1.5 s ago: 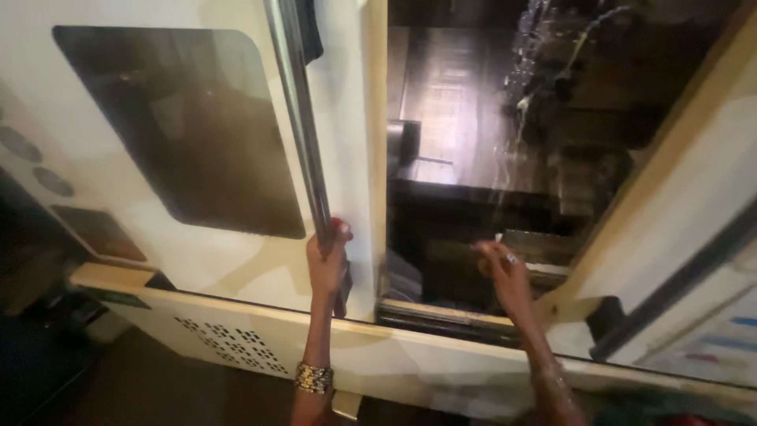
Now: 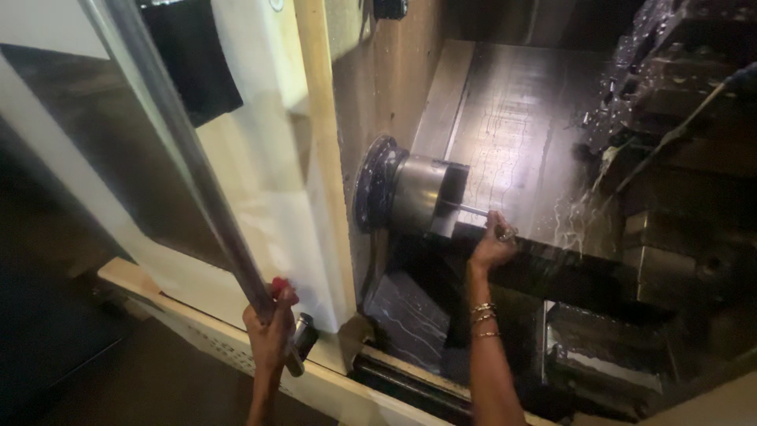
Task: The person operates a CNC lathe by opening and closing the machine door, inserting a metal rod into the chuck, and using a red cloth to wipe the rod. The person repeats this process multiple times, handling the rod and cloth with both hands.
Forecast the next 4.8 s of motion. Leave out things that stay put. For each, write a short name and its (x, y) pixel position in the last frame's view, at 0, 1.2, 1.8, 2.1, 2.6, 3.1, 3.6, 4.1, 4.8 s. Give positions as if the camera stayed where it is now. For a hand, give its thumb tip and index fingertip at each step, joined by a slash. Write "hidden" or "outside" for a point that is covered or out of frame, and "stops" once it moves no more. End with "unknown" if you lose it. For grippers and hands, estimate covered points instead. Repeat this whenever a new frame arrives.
sliding lathe door with window and bar handle: (166, 178) (174, 176) (209, 161) (251, 204) (264, 216) (297, 190) (382, 204) (424, 216) (459, 226)
shiny metal rod: (470, 211) hidden (469, 363) outside outside outside outside outside outside
left hand: (288, 289)/(290, 289) (298, 293)/(302, 299) (300, 304)/(306, 295) (280, 290)/(284, 290) (303, 304)/(308, 310) (405, 332)/(404, 332) (494, 368)/(490, 365) outside/(572, 419) outside
right hand: (490, 214)/(496, 213) (469, 231)/(488, 209) (465, 334)/(482, 316) outside outside outside outside outside outside

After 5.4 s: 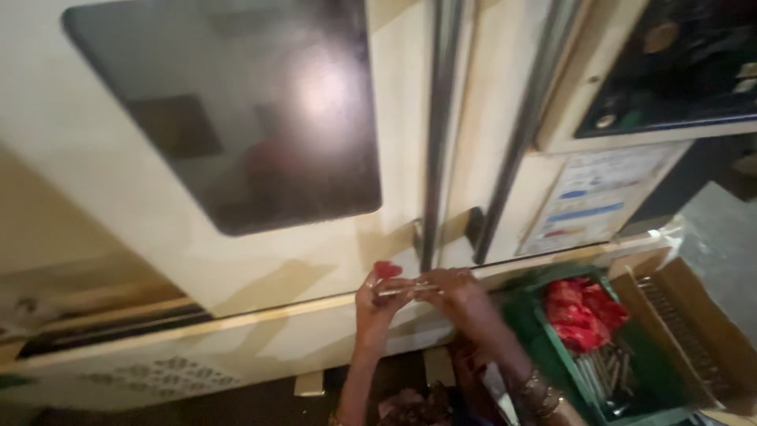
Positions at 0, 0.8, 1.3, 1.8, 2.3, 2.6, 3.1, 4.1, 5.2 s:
shiny metal rod: (406, 289) (402, 305) (401, 292) (392, 299) (432, 264) (414, 272) (401, 279) (434, 295) (415, 310)
left hand: (412, 290)/(398, 270) (404, 313)/(394, 286) (389, 296)/(375, 273) (394, 307)/(383, 279) (359, 308)/(349, 274) (376, 302)/(351, 264) (394, 280)/(365, 247) (429, 307)/(406, 275) (411, 328)/(382, 273)
right hand: (416, 292)/(417, 278) (422, 296)/(419, 285) (420, 294)/(416, 283) (424, 297)/(418, 289) (439, 272)/(431, 260) (437, 281)/(431, 270) (414, 308)/(416, 279) (447, 283)/(437, 277) (437, 288)/(427, 287)

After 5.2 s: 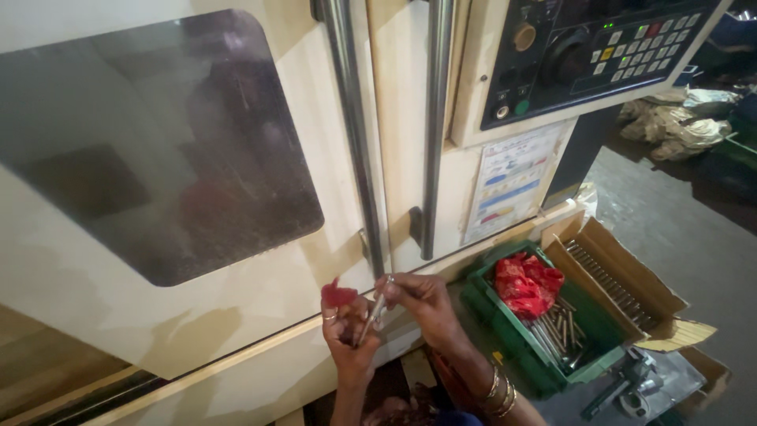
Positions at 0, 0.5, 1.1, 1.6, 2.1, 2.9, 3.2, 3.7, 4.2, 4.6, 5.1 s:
shiny metal rod: (374, 312) (379, 295) (375, 295) (378, 286) (371, 263) (395, 266) (390, 273) (385, 281) (383, 288) (383, 287) (390, 282)
left hand: (373, 331)/(336, 285) (372, 311)/(343, 283) (372, 310)/(341, 284) (373, 304)/(343, 285) (369, 286)/(333, 262) (392, 285)/(360, 256) (389, 291)/(354, 259) (393, 292)/(360, 277) (393, 289)/(368, 282) (385, 293)/(351, 277) (387, 295)/(362, 261)
right hand: (389, 286)/(380, 288) (388, 285)/(375, 276) (384, 295)/(377, 282) (380, 297)/(373, 293) (387, 290)/(385, 280) (400, 265)/(398, 255) (392, 274)/(393, 262) (392, 273)/(396, 265) (388, 280)/(393, 274) (385, 282)/(391, 275) (396, 282)/(388, 270)

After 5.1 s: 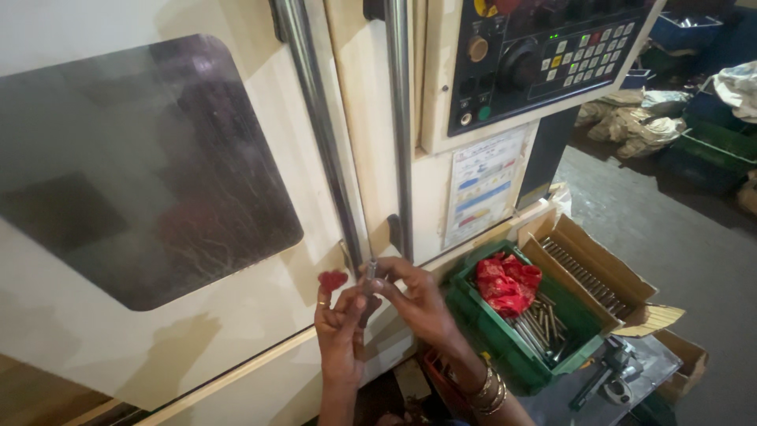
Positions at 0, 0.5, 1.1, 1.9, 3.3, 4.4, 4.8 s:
shiny metal rod: (368, 286) (366, 289) (359, 294) (359, 300) (348, 301) (352, 298) (390, 276)
left hand: (366, 299)/(340, 268) (365, 310)/(330, 267) (370, 308)/(316, 278) (370, 308)/(350, 294) (350, 320)/(307, 282) (352, 318)/(300, 277) (364, 313)/(329, 287)
right hand: (373, 286)/(364, 274) (372, 287)/(360, 280) (368, 282)/(361, 274) (365, 287)/(358, 278) (357, 297)/(346, 288) (360, 293)/(348, 287) (403, 257)/(393, 249)

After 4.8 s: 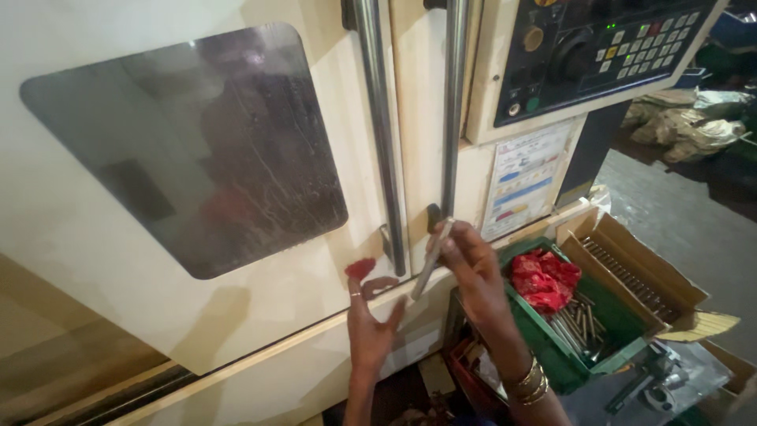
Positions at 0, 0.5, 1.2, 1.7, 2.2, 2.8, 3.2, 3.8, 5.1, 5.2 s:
shiny metal rod: (432, 259) (494, 282) (503, 243) (491, 245) (502, 250) (489, 287) (470, 303) (458, 350) (452, 356) (449, 357)
left hand: (402, 296)/(370, 267) (372, 271)/(361, 261) (424, 240)/(409, 224) (501, 260)/(501, 234) (514, 253)/(517, 256) (500, 293)/(500, 290) (483, 308)/(481, 300) (471, 357)/(475, 352) (454, 356)/(463, 332) (449, 353)/(458, 331)
right hand: (446, 241)/(435, 233) (498, 275)/(490, 299) (498, 244)/(498, 232) (495, 250)/(493, 241) (592, 287)/(594, 285) (533, 357)/(525, 342) (513, 360)/(508, 343) (503, 363)/(501, 339) (518, 358)/(482, 357) (510, 347)/(474, 354)

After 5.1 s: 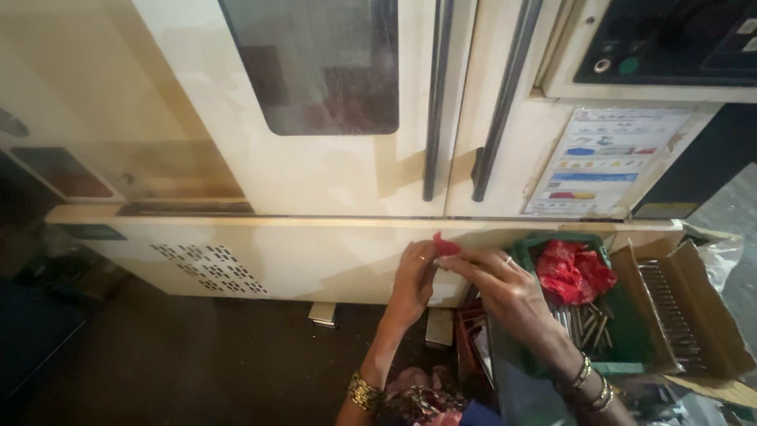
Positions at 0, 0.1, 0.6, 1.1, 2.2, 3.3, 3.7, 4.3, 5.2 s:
sliding lathe door with window and bar handle: (331, 83) (331, 83) (331, 83) (331, 83) (331, 83) (331, 83) (331, 83) (331, 83) (328, 55)
shiny metal rod: (433, 263) (430, 263) (420, 250) (412, 244) (408, 243) (383, 242) (392, 238) (431, 253) (505, 255)
small yellow-handled tool: (450, 263) (445, 263) (439, 252) (425, 245) (422, 251) (461, 257) hidden hidden hidden
left hand: (435, 266)/(450, 247) (433, 262)/(447, 245) (423, 244)/(436, 230) (416, 242)/(424, 226) (410, 237)/(418, 226) (395, 235)/(401, 218) (400, 237)/(410, 228) (440, 259)/(445, 253) (461, 80)/(434, 64)
right hand: (482, 281)/(448, 259) (481, 271)/(444, 256) (463, 253)/(446, 246) (438, 255)/(435, 240) (430, 260)/(431, 248) (483, 259)/(477, 250) (484, 319)/(482, 315) (496, 325)/(500, 324) (506, 267)/(509, 257)

